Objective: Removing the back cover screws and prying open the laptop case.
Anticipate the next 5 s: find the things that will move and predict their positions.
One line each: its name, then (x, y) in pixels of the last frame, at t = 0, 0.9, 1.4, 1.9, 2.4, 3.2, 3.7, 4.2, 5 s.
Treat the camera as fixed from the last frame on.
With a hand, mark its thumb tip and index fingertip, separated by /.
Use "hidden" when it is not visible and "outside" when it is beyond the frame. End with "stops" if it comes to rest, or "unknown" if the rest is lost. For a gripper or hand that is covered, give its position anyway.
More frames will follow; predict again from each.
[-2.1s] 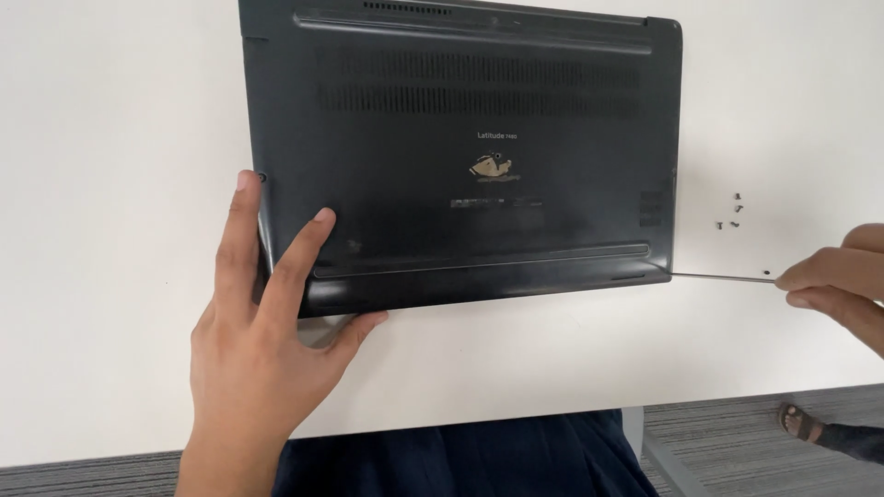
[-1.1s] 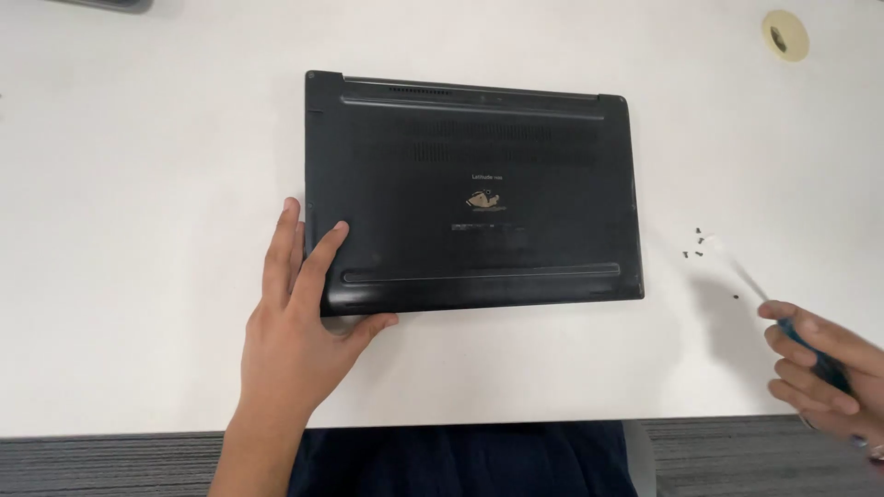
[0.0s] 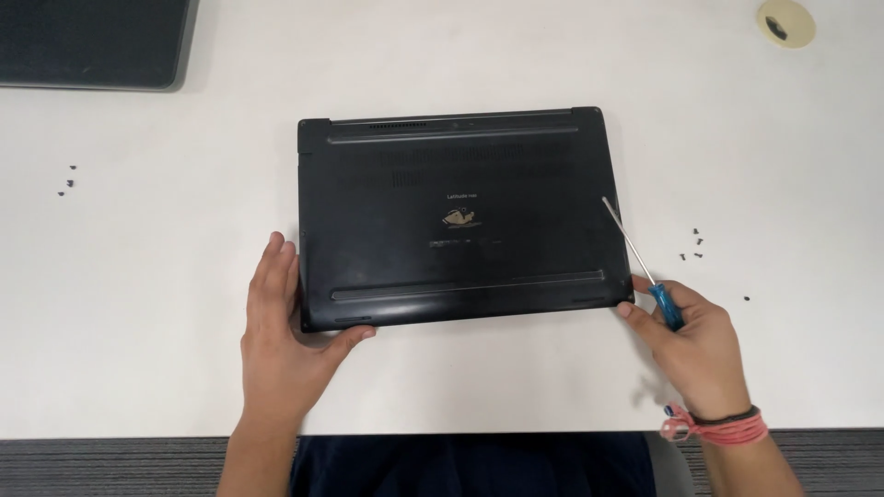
black Dell Latitude laptop: (460, 217) (449, 223) (516, 179) (505, 174) (470, 162) (428, 188) stops
blue-handled screwdriver: (646, 272) (547, 394) (633, 232) (624, 263) (596, 186) (683, 241) (627, 367) (616, 352) (624, 347)
left hand: (381, 331)/(293, 242) (339, 274)/(268, 201) (423, 354)/(365, 289) (340, 165)/(313, 105) (338, 264)/(307, 219) (419, 368)/(393, 329) (446, 366)/(448, 333) (451, 358)/(452, 323) (455, 360)/(454, 323)
right hand: (625, 307)/(637, 284) (561, 408)/(579, 354) (632, 261)/(649, 226) (593, 306)/(588, 265) (577, 221)/(559, 199) (643, 277)/(643, 258) (662, 417)/(661, 380) (653, 394)/(645, 347) (660, 398)/(650, 348)

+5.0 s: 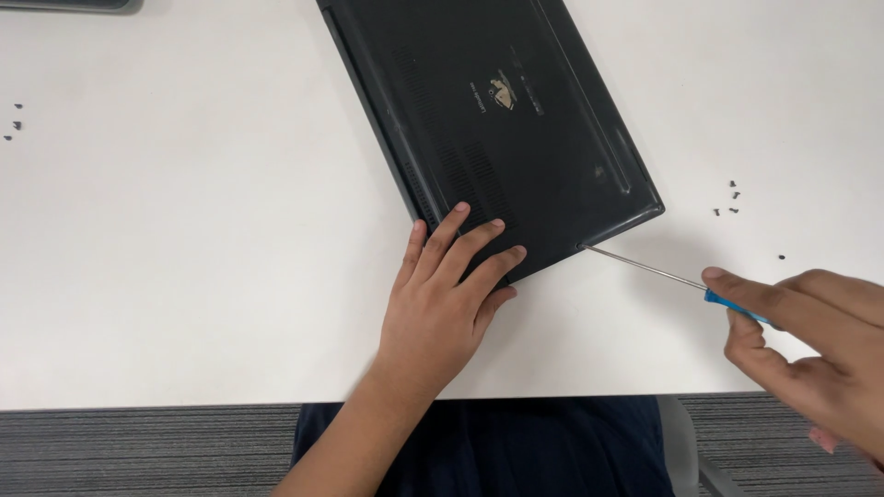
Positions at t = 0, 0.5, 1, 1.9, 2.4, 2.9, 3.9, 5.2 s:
blue-handled screwdriver: (691, 283) (688, 285) (689, 280) (694, 281) (680, 249) (716, 227) (706, 241) (716, 240)
right hand: (728, 334)/(720, 284) (721, 344)/(711, 285) (720, 327)/(714, 271) (717, 328)/(719, 279) (724, 280)/(696, 246) (746, 249)/(729, 203) (746, 269)/(724, 223) (758, 259)/(745, 216)

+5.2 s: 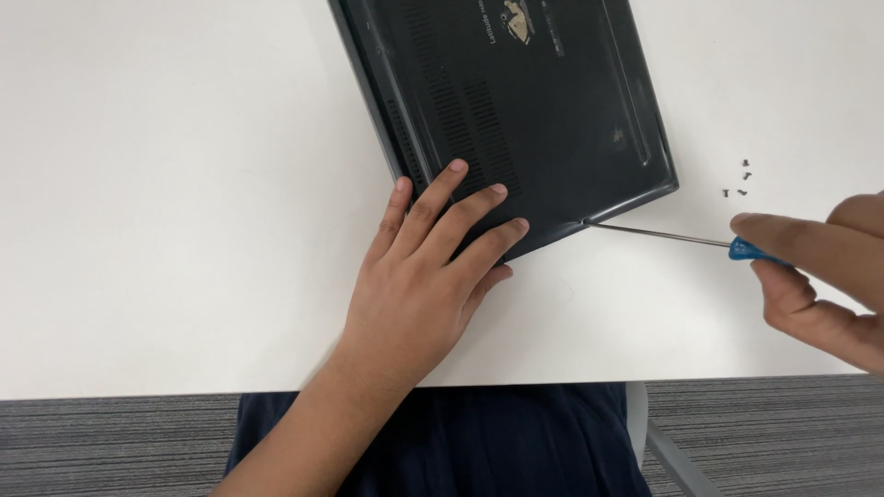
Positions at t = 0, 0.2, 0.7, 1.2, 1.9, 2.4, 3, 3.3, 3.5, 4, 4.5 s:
black Dell Latitude laptop: (503, 58) (502, 59) (503, 58) (509, 55) (539, 50) (549, 54) (544, 64) (524, 65) (525, 63) (522, 60) (520, 54)
blue-handled screwdriver: (716, 243) (722, 238) (717, 236) (710, 244) (732, 226) (709, 213) (715, 227) (688, 241) (699, 239) (731, 227) (720, 230)
left hand: (512, 276)/(520, 229) (511, 275)/(519, 230) (511, 273)/(519, 229) (514, 273)/(522, 228) (712, 239)/(717, 214) (739, 264)/(733, 210) (667, 267)/(701, 199) (561, 270)/(568, 219) (561, 267)/(569, 222) (553, 277)/(570, 224) (548, 272)/(569, 217)
right hand: (755, 267)/(751, 221) (769, 258)/(772, 221) (746, 260)/(740, 212) (757, 289)/(720, 237) (744, 254)/(741, 202) (738, 207)/(768, 179) (746, 242)/(807, 218) (754, 264)/(762, 246) (734, 256)/(761, 226) (750, 254)/(778, 249) (749, 263)/(759, 232)

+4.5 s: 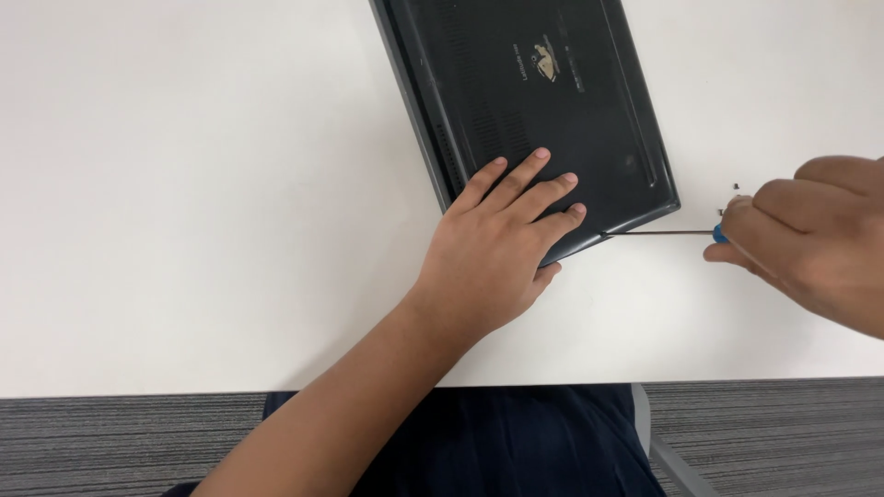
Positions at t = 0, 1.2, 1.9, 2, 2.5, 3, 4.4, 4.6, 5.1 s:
black Dell Latitude laptop: (532, 79) (528, 60) (531, 59) (531, 59) (534, 61) (528, 64) (536, 55) stops
blue-handled screwdriver: (703, 232) (702, 201) (705, 208) (708, 210) (712, 210) (698, 209) (710, 224) (697, 220) (686, 198)
left hand: (556, 268)/(574, 218) (562, 262)/(583, 219) (564, 262)/(585, 222) (563, 265)/(585, 224) (565, 264)/(587, 226) (564, 260)/(584, 222) (561, 257)/(581, 227) (565, 251)/(581, 225) (568, 247)/(575, 223)
right hand: (729, 260)/(736, 232) (728, 219)/(726, 192) (727, 212)/(742, 194) (732, 209)/(756, 202) (730, 236)/(754, 220) (725, 227)/(729, 203) (729, 248)/(733, 217) (746, 250)/(721, 224) (699, 195)/(739, 202)

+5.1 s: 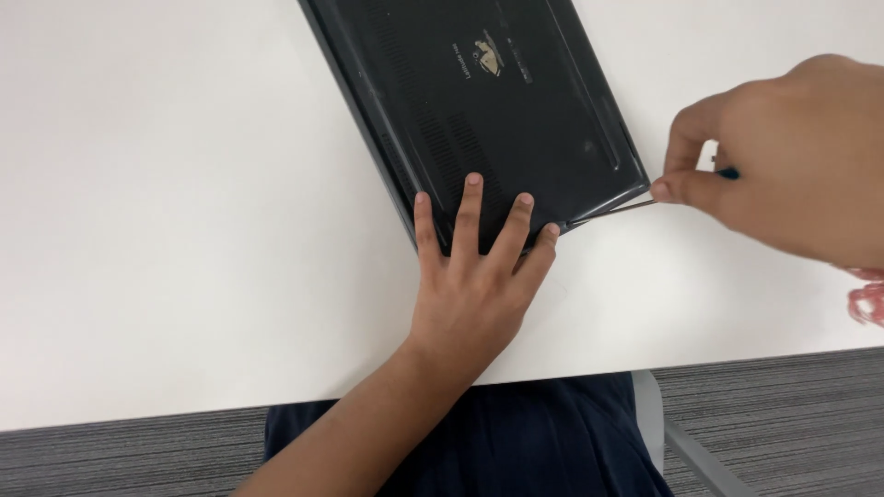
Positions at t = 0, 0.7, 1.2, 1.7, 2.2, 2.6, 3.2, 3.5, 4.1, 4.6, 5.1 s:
black Dell Latitude laptop: (478, 75) (483, 81) (511, 66) (510, 67) (503, 74) (497, 79) (499, 80) (508, 81) (500, 99) (497, 93) (488, 98)
blue-handled screwdriver: (652, 202) (707, 278) (593, 251) (590, 221) (567, 209) (555, 209) (557, 211) (569, 216) (582, 224) (567, 227) (556, 233)
left hand: (539, 262)/(544, 237) (555, 256)/(545, 246) (568, 266)/(555, 225) (570, 266)/(557, 228) (566, 263)/(555, 229) (564, 264)/(549, 233) (562, 267)/(551, 233) (533, 288)/(534, 241) (466, 322)/(460, 253) (462, 315)/(455, 250) (463, 305)/(487, 261)
right hand: (663, 199)/(705, 201) (722, 281)/(720, 278) (596, 274)/(599, 236) (595, 240)/(599, 223) (582, 241)/(596, 229) (571, 245)/(588, 237) (577, 243)/(588, 230) (587, 249)/(595, 235) (572, 244)/(581, 220) (562, 245)/(567, 219) (554, 252)/(556, 229)

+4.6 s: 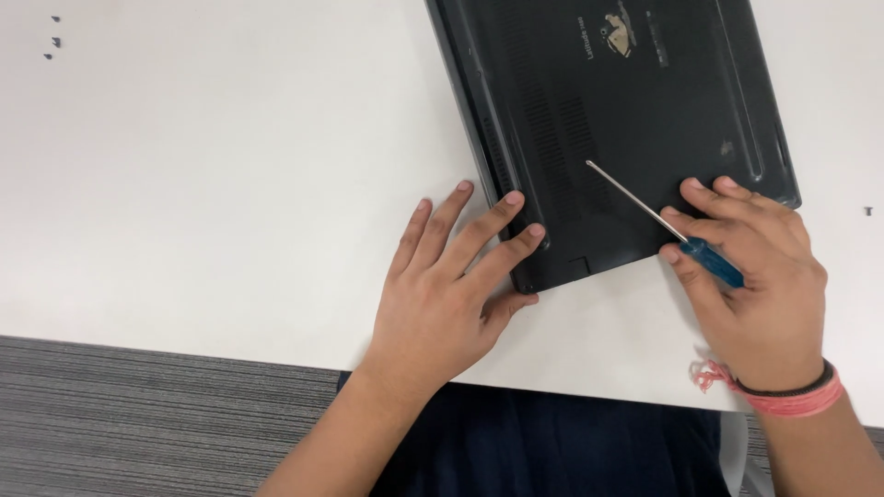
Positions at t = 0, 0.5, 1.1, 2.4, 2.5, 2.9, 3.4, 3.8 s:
black Dell Latitude laptop: (612, 69) (601, 74) (598, 84) (573, 77) (558, 78) (528, 73) (536, 49) (546, 44)
blue-handled screwdriver: (670, 228) (657, 232) (594, 277) (804, 308) (809, 309) (836, 320) outside outside
left hand: (535, 307)/(539, 237) (538, 296)/(572, 254) (571, 295)/(558, 260) (588, 294)/(551, 240) (580, 287)/(565, 234) (582, 270)/(585, 234) (585, 241)/(585, 205) (596, 243)/(596, 207)
right hand: (661, 248)/(672, 219) (650, 254)/(657, 228) (626, 303)/(616, 286) (832, 341)/(849, 314) (833, 347)/(840, 316) (859, 353)/(881, 335) outside outside

